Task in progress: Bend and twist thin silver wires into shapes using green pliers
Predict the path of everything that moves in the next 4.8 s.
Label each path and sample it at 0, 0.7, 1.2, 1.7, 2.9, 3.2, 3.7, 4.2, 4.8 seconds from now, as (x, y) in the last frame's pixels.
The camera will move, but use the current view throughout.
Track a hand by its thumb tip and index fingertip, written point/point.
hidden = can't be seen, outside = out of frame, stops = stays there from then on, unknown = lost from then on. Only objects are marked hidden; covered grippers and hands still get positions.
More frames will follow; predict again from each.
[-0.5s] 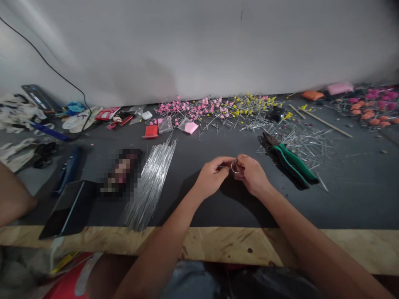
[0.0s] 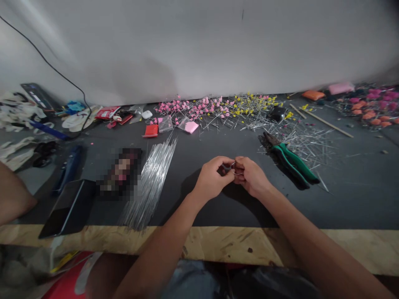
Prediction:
left hand: (232, 172)/(236, 163) (230, 166)/(232, 162) (232, 167)/(234, 174) (231, 168)/(232, 174) (229, 160)/(229, 165) (230, 163)/(233, 171) (233, 169)/(234, 170) (228, 166)/(236, 157) (231, 166)/(238, 165)
right hand: (235, 161)/(243, 168) (236, 164)/(245, 171) (234, 165)/(238, 173) (232, 165)/(235, 173) (236, 162)/(238, 171) (235, 162)/(237, 171) (237, 163)/(242, 175) (238, 160)/(246, 167) (232, 163)/(240, 171)

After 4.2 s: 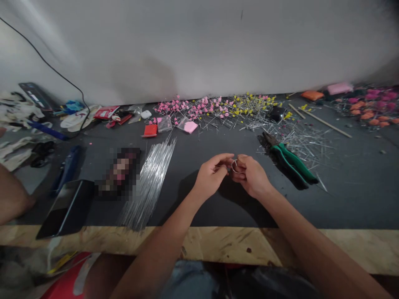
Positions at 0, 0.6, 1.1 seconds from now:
thin silver wire loop: (235, 166) (235, 169) (225, 160)
left hand: (227, 166)/(235, 158) (230, 167)/(236, 165) (225, 158)/(226, 160)
right hand: (236, 160)/(245, 167) (231, 163)/(239, 172) (229, 162)/(226, 159)

